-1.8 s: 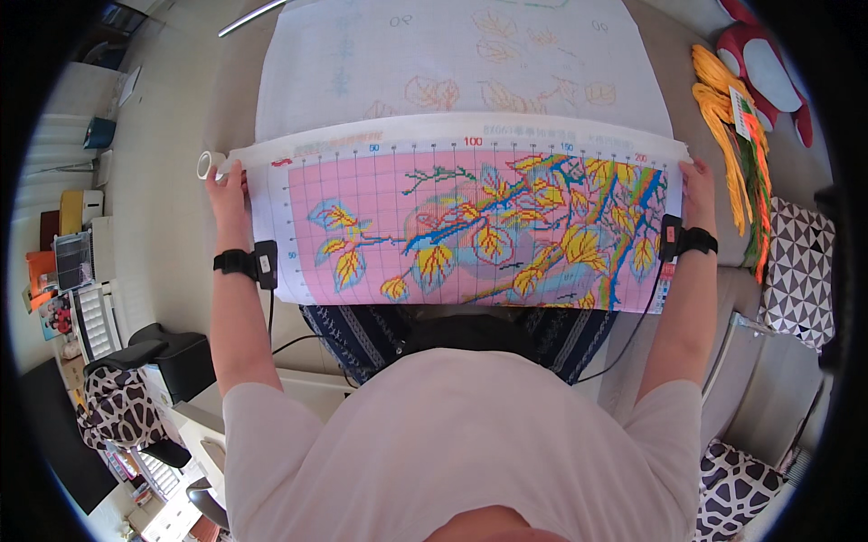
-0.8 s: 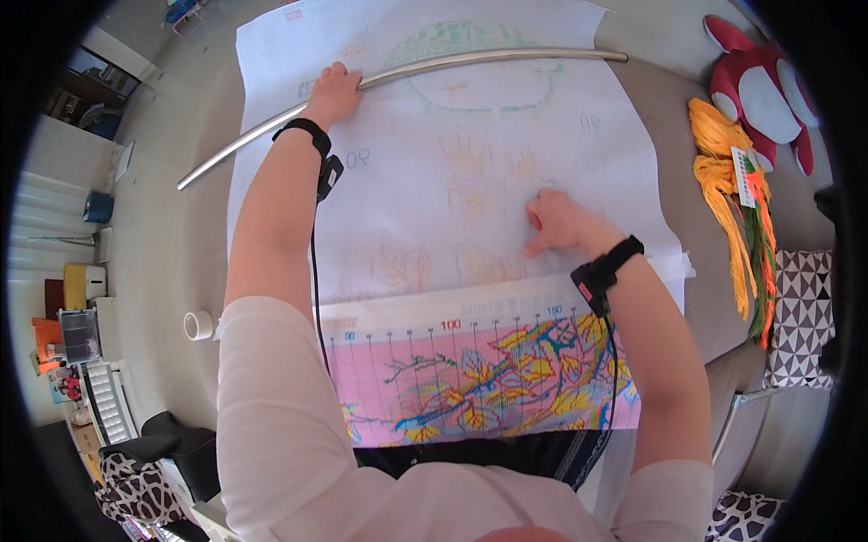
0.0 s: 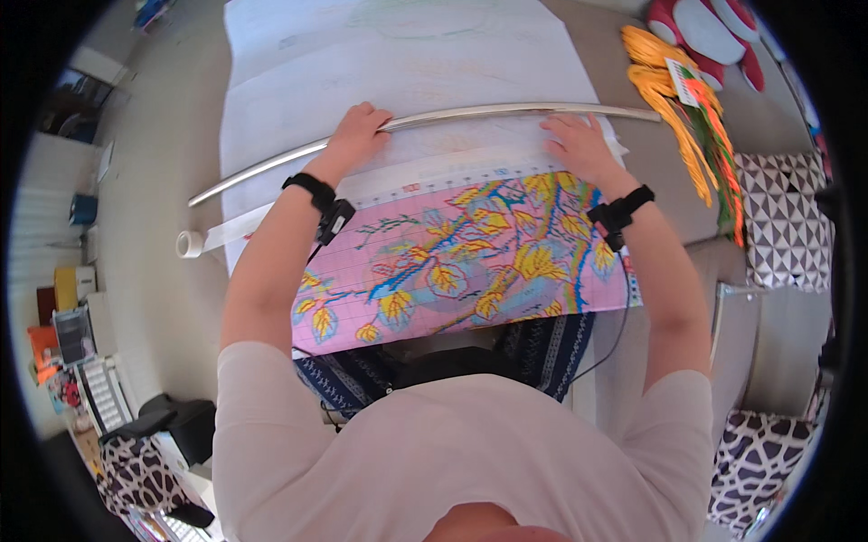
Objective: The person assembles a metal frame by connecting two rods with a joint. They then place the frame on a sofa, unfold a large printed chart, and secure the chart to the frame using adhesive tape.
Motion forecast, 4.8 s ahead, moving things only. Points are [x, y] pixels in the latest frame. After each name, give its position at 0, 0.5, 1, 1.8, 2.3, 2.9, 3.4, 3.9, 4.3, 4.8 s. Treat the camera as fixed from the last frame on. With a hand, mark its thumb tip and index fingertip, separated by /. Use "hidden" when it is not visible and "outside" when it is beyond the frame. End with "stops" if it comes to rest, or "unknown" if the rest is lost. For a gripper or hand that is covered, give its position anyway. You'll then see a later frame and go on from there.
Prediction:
large printed cross-stitch chart: [434, 203] [439, 205] [441, 207] [429, 214] [442, 215] [447, 227] [442, 232] [441, 220] [413, 223] [403, 222]
long metal rod: [423, 117] [425, 124] [419, 129] [358, 137] [358, 137] [367, 129] [404, 138] [421, 137] [361, 158] [229, 213]
roll of white tape: [190, 244] [190, 244] [190, 244] [192, 205] [194, 183] stops
left hand: [383, 136]/[387, 120] [359, 148]/[367, 131] [368, 150]/[368, 128] [235, 177]/[234, 156] [197, 187]/[192, 169] [284, 174]/[296, 157] [278, 205]/[289, 192] [269, 196]/[281, 179] [251, 231]/[251, 214] [213, 251]/[211, 237]
right hand: [550, 146]/[549, 133] [623, 145]/[627, 142] [648, 146]/[647, 149] [708, 173]/[703, 174] [716, 178]/[713, 177] [719, 182]/[717, 181] [711, 177]/[709, 175] [702, 171]/[701, 171] [705, 166]/[703, 165] [698, 156]/[693, 156]

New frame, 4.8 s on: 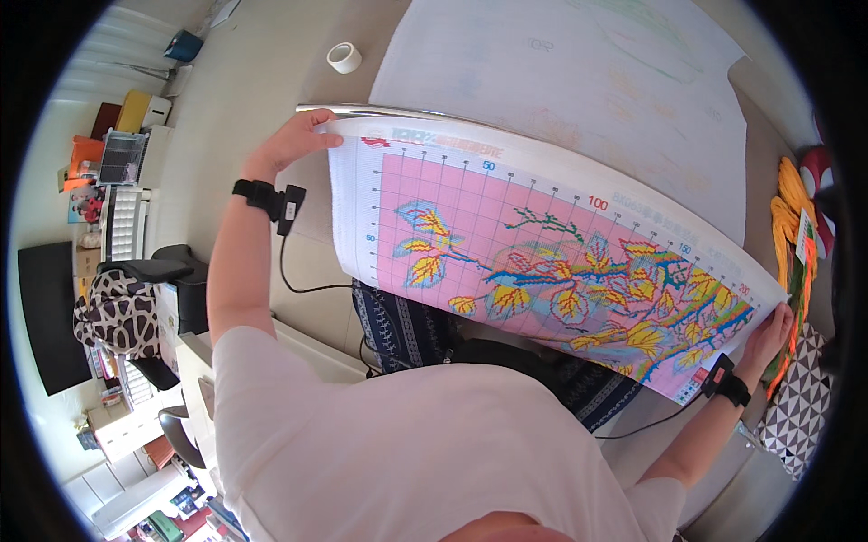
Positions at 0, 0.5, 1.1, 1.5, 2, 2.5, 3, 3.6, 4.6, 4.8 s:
large printed cross-stitch chart: [556, 224] [557, 220] [564, 222] [575, 221] [579, 218] [543, 222] [558, 224] [582, 234] stops
long metal rod: [427, 115] [411, 110] [593, 166] [612, 180] [619, 185] [553, 155] [557, 158] [617, 181] [614, 183] [609, 182]
left hand: [341, 142]/[343, 128] [328, 117]/[330, 108] [328, 123]/[330, 116] [324, 124]/[326, 118] [327, 119]/[330, 118] [356, 124]/[355, 117] [355, 124]/[353, 116] [332, 122]/[333, 117] stops
right hand: [781, 308]/[778, 305] [771, 284]/[766, 283] [750, 266]/[746, 266] [746, 262]/[743, 262] [745, 269]/[744, 266] [748, 272]/[745, 271] [748, 272]/[746, 270] [739, 265]/[738, 267] stops

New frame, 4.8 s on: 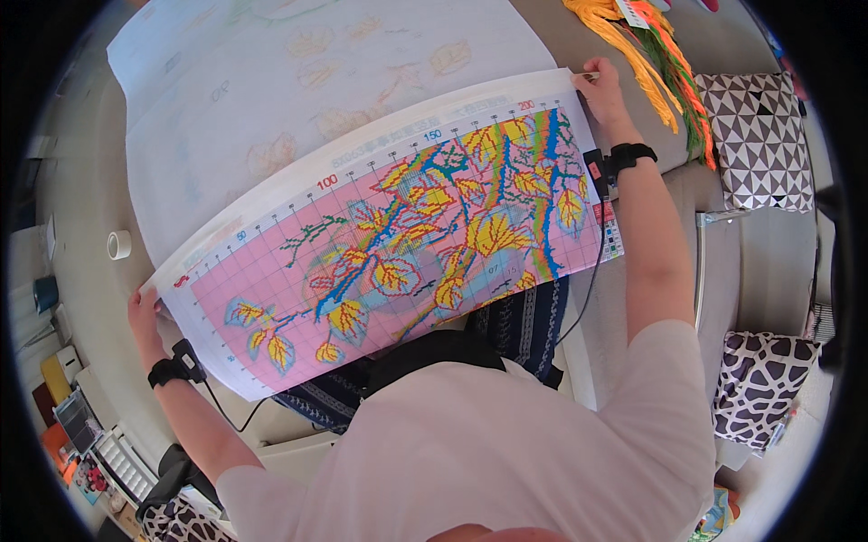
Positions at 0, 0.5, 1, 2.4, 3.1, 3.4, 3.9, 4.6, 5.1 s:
large printed cross-stitch chart: [380, 194] [374, 195] [362, 208] [359, 213] [364, 205] stops
long metal rod: [353, 135] [351, 134] [343, 134] [333, 144] stops
left hand: [150, 285]/[149, 281] [151, 284]/[151, 281] [155, 280]/[152, 279] [157, 277]/[159, 279] [313, 212]/[294, 173] [313, 198]/[290, 160] [283, 209]/[241, 184] [216, 219]/[184, 208] [266, 183]/[239, 159]
right hand: [573, 74]/[581, 73] [574, 75]/[569, 75] [446, 151]/[426, 119] [316, 202]/[313, 149] [319, 195]/[306, 153] [316, 194]/[307, 153] [398, 150]/[394, 105] [487, 93]/[496, 62] [421, 90]/[422, 51]

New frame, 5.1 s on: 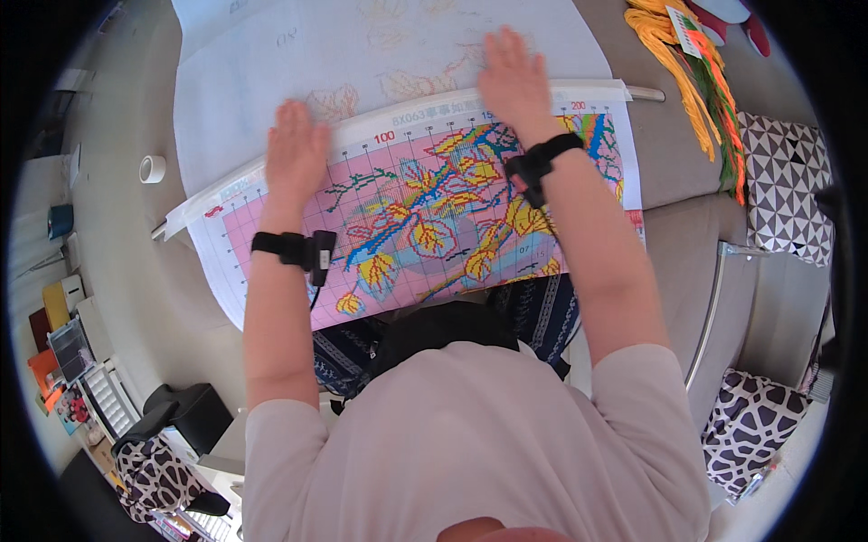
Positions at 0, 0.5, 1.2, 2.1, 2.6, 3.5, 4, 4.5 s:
large printed cross-stitch chart: [414, 169] [414, 169] [414, 169] [414, 169] [425, 165] [449, 162] [427, 171] [392, 171]
long metal rod: [400, 110] [400, 110] [400, 110] [400, 110] [404, 115] [434, 104] [401, 115] [379, 120]
left hand: [317, 130]/[294, 103] [201, 172]/[178, 167] [319, 149]/[307, 118] [185, 185]/[172, 169] [297, 141]/[299, 136] [298, 126]/[291, 89] [309, 119]/[300, 84] [315, 112]/[297, 76]
right hand: [483, 71]/[489, 37] [598, 67]/[611, 44] [455, 116]/[456, 83] [640, 89]/[648, 74] [547, 65]/[543, 47] [618, 50]/[621, 22] [555, 66]/[546, 37] [403, 91]/[401, 59]

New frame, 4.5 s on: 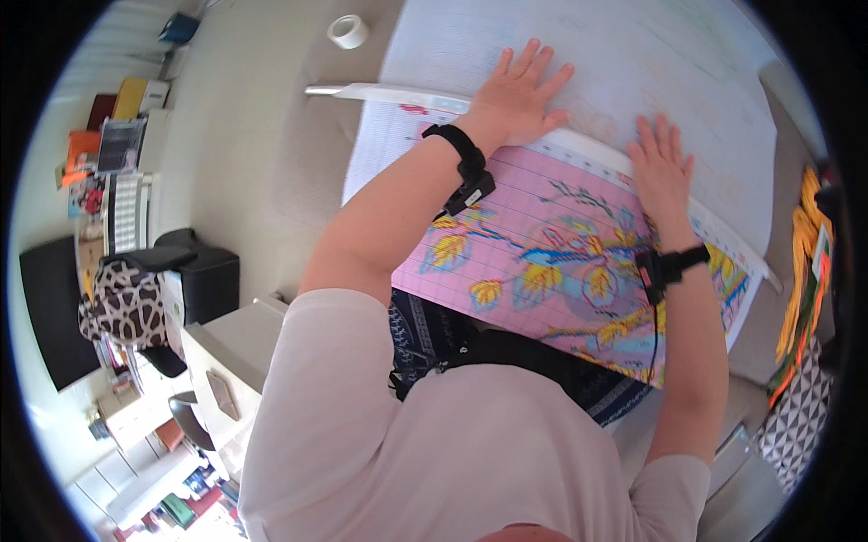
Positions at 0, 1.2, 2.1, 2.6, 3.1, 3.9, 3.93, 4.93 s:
large printed cross-stitch chart: [563, 196] [563, 198] [564, 191] [564, 200] [574, 198] [571, 208] [570, 210] [562, 239]
long metal rod: [576, 145] [582, 143] [573, 139] [574, 150] [587, 152] [592, 159] [592, 160] [593, 169]
left hand: [560, 108]/[563, 64] [583, 119]/[585, 78] [443, 75]/[437, 37] [395, 76]/[404, 43] [582, 150]/[598, 127] [599, 150]/[620, 125] [600, 152]/[622, 127] [630, 171]/[644, 121]
right hand: [631, 148]/[643, 120] [628, 143]/[639, 114] [722, 199]/[734, 179] [724, 205]/[736, 186] [709, 194]/[723, 174] [640, 171]/[659, 145] [640, 170]/[660, 144] [661, 212]/[688, 183]

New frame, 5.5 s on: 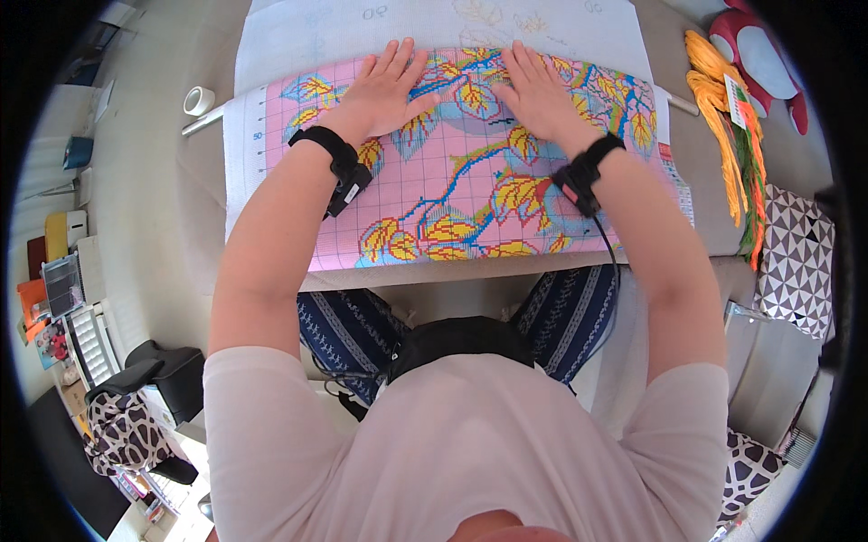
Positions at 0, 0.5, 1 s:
long metal rod: [448, 60] [451, 71] [444, 82]
left hand: [434, 97]/[422, 50] [438, 85]/[424, 37] [417, 89]/[418, 71]
right hand: [496, 90]/[507, 51] [496, 86]/[513, 45] [505, 91]/[510, 71]

